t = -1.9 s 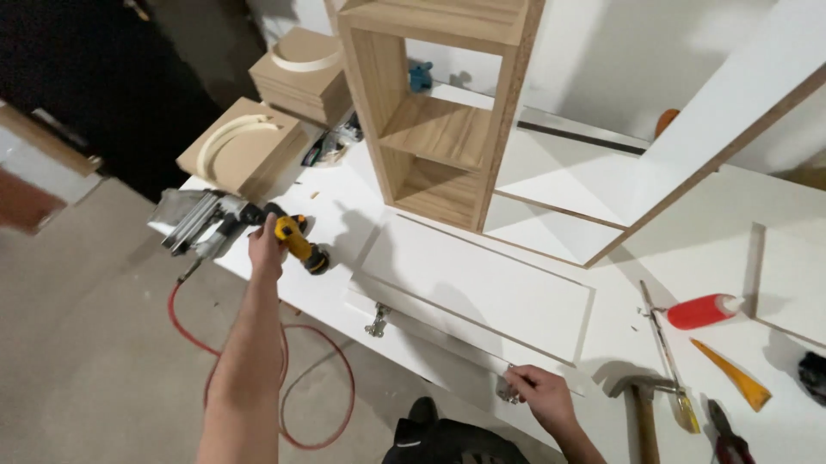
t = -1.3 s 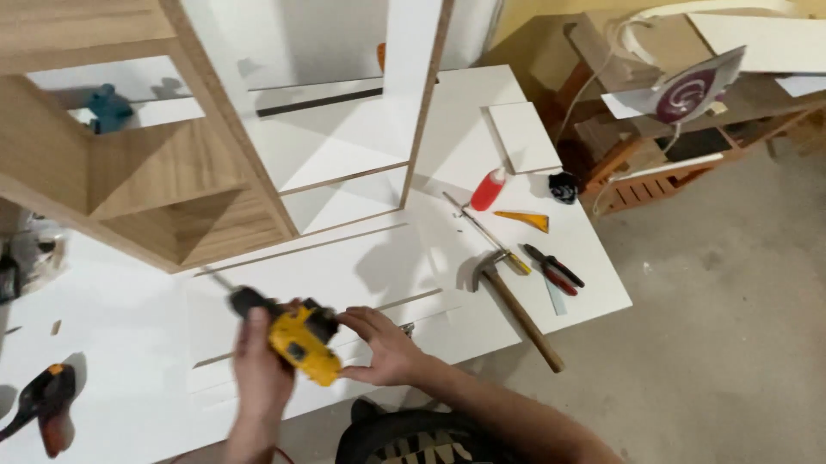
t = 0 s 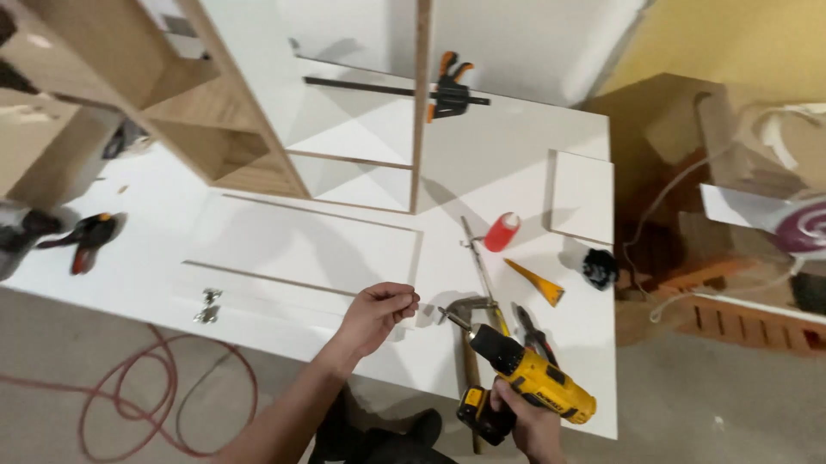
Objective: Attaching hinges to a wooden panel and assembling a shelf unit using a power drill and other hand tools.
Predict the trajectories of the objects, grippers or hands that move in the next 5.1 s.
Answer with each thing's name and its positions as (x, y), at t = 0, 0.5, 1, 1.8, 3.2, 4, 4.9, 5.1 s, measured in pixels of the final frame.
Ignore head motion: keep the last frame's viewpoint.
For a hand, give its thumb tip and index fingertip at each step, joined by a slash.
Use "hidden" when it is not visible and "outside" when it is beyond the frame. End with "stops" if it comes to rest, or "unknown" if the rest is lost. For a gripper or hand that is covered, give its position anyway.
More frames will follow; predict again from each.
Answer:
yellow cordless drill: (532, 380) (474, 378) (424, 397) (357, 299) (351, 300) stops
left hand: (408, 299)/(412, 292) (314, 342)/(313, 340) (282, 361)/(285, 356) (343, 329)/(357, 311) (344, 325)/(354, 312) (342, 325)/(354, 311) stops
right hand: (498, 380)/(503, 392) (433, 386)/(437, 405) (385, 424)/(394, 418) (338, 325)/(365, 324) (330, 322)/(359, 323) stops

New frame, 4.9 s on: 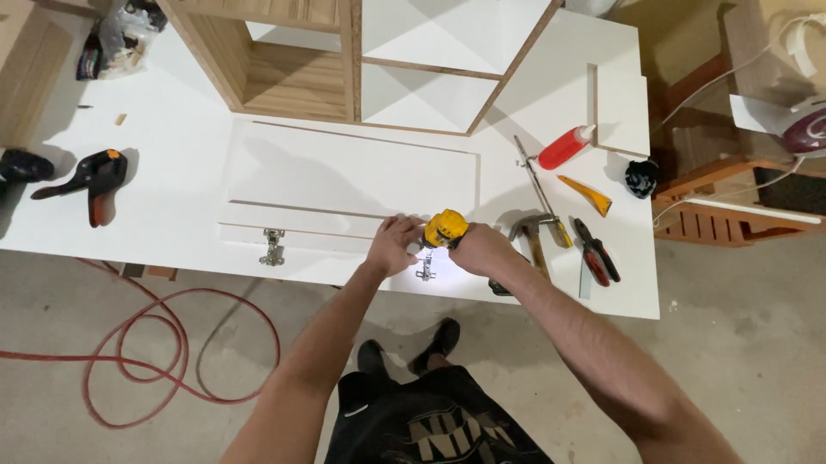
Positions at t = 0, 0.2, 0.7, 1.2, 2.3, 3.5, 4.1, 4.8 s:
yellow cordless drill: (445, 229) (444, 231) (445, 231) (441, 232) (519, 341) (624, 320) (568, 313) (541, 326)
left hand: (416, 260)/(423, 235) (416, 262)/(420, 236) (417, 261)/(422, 234) (416, 260)/(422, 231) (417, 258)/(426, 231) (547, 209)/(553, 201) (488, 249)/(489, 242) (486, 309)/(527, 273)
right hand: (449, 252)/(464, 247) (449, 252)/(463, 249) (450, 252)/(463, 251) (451, 247)/(460, 250) (507, 353)/(517, 348) (605, 312)/(604, 314) (532, 322)/(546, 305) (531, 312)/(525, 321)

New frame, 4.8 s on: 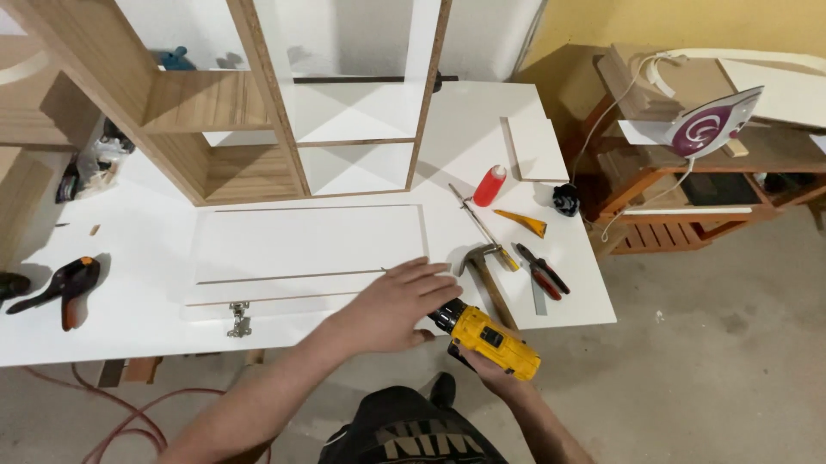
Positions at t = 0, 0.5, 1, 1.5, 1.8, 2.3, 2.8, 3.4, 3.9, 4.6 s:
yellow cordless drill: (490, 342) (480, 303) (455, 281) (429, 276) (415, 273) (409, 271) stops
left hand: (429, 331)/(455, 291) (439, 308)/(453, 292) (376, 320)/(382, 280) (368, 306)/(385, 282) (371, 308)/(396, 284) (370, 305)/(396, 292) (369, 306)/(394, 296) (369, 306)/(392, 298) (369, 305)/(392, 298) (369, 303)/(392, 287)
right hand: (479, 331)/(474, 340) (451, 306)/(465, 316) (449, 298)/(469, 296) (426, 297)/(448, 287) (417, 293)/(439, 283) (409, 292)/(432, 283) stops

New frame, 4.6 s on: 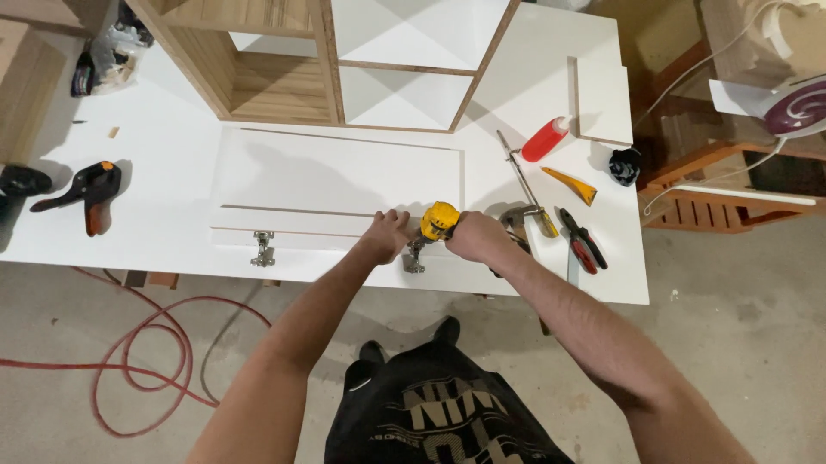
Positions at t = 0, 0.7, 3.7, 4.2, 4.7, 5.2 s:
yellow cordless drill: (440, 222) (443, 222) (540, 309) (476, 288) (401, 324) (367, 259)
left hand: (393, 245)/(419, 231) (393, 247)/(413, 225) (377, 202)/(372, 200) (346, 247)/(349, 246) (274, 256)/(278, 260) (337, 267)/(342, 237)
right hand: (445, 243)/(459, 236) (452, 241)/(462, 239) (515, 318)/(533, 307) (445, 302)/(463, 289) (374, 329)/(388, 326) (354, 270)/(356, 276)

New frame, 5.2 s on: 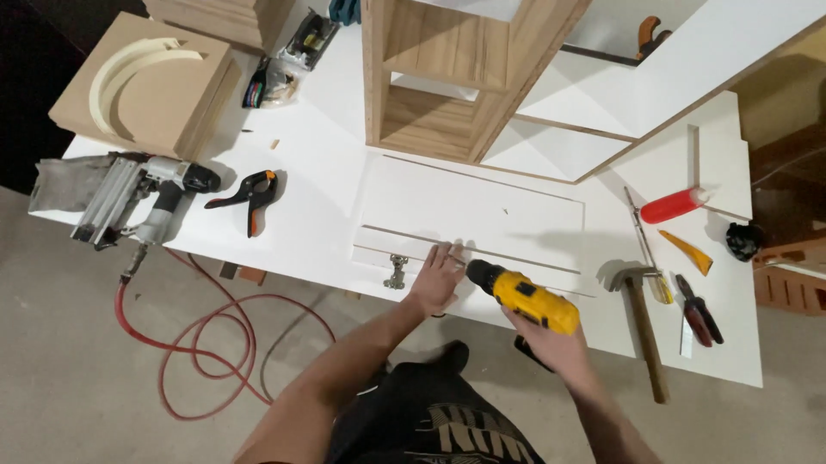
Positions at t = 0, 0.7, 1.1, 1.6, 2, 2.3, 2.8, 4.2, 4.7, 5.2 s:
yellow cordless drill: (527, 299) (452, 247) (445, 247) (457, 250) (444, 242) (431, 236) (429, 241) (421, 249) (424, 249) (431, 243)
left hand: (458, 294)/(466, 266) (457, 275)/(457, 265) (461, 287)/(459, 281) (454, 284)/(447, 282) (413, 261)/(412, 255) (416, 261)/(417, 254) (410, 261)/(415, 258) (406, 262)/(417, 257) (405, 260)/(418, 254) (411, 263)/(417, 256)
right hand: (510, 307)/(514, 314) (449, 265)/(470, 265) (445, 267)/(463, 266) (449, 271)/(471, 271) (436, 266)/(463, 260) (432, 259)/(455, 251) (430, 264)/(453, 255) (429, 265)/(444, 261) (432, 265)/(445, 260) (438, 262)/(456, 255)

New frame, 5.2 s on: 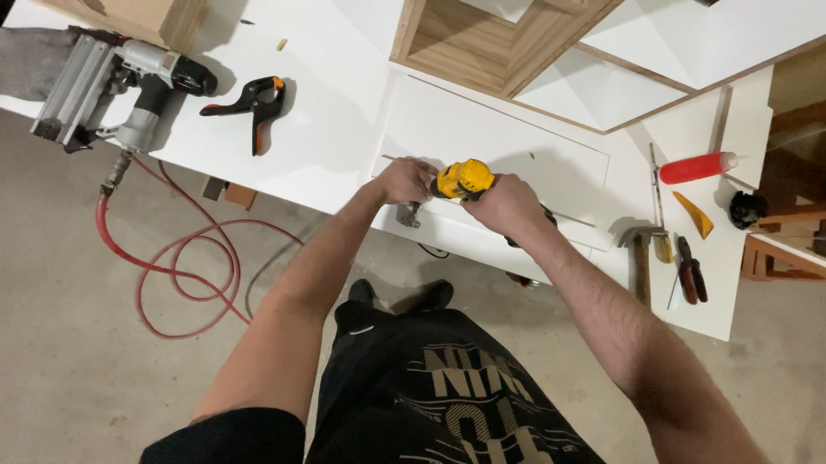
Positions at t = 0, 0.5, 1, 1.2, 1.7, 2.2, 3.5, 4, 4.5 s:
yellow cordless drill: (463, 180) (471, 181) (550, 278) (586, 307) (612, 278) (543, 241) (477, 180) (461, 177) (457, 179)
small screw: (532, 156) (532, 156) (532, 156) (532, 156) (532, 140) (462, 191) hidden hidden hidden
left hand: (424, 200)/(430, 193) (433, 198)/(434, 190) (485, 179)/(478, 175) (512, 166)/(507, 161) (525, 148)/(530, 148) (450, 181)/(451, 188) (433, 197)/(440, 191) (424, 201)/(429, 194) (422, 201)/(428, 195)
right hand: (470, 202)/(487, 196) (473, 205)/(495, 201) (534, 287)/(547, 304) (569, 315)/(580, 317) (593, 287)/(600, 285) (524, 259)/(520, 246) (474, 206)/(496, 200) (462, 203)/(483, 197) (461, 206)/(479, 201)

